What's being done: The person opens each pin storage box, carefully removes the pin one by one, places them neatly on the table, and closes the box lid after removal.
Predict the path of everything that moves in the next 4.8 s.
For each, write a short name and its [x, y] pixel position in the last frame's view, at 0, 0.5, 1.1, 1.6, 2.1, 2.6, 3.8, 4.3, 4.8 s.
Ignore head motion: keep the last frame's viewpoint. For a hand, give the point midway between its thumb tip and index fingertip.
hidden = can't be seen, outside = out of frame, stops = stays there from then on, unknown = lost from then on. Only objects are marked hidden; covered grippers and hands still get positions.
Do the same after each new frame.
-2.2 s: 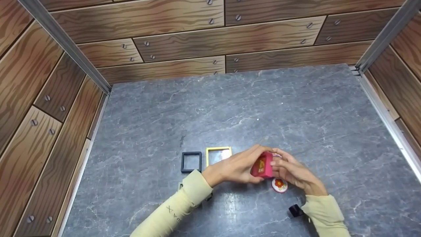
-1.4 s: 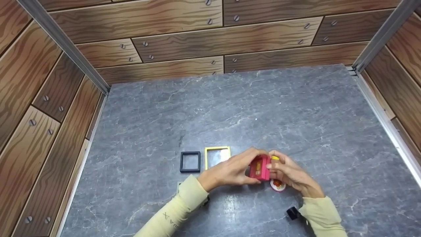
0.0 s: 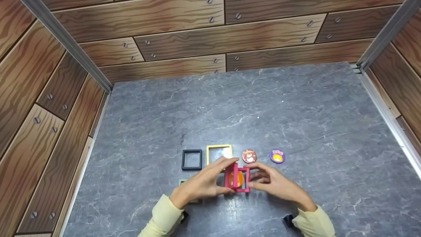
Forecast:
pink square pin box: [237, 178] [231, 186] [223, 187] stops
orange round pin: [237, 179] [231, 187] [223, 187] [220, 188] [220, 188] [219, 188] [224, 188] [241, 186] [248, 184]
left hand: [241, 177] [232, 185] [219, 186] stops
right hand: [251, 177] [243, 190] [237, 189] [234, 190] [232, 189] [220, 189] [225, 189] [242, 187] [249, 187]

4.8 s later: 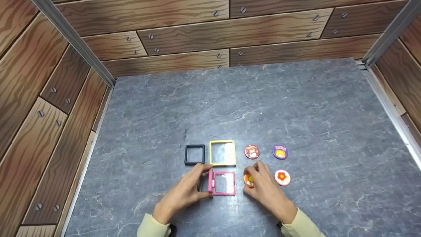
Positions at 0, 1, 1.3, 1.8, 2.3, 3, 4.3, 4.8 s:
left hand: [219, 182] [220, 181] [223, 181] [225, 180] [226, 182] [228, 182] [232, 186] [232, 186]
right hand: [251, 182] [252, 176] [247, 176] [238, 177] [230, 174] [231, 179] [239, 182] [240, 183]

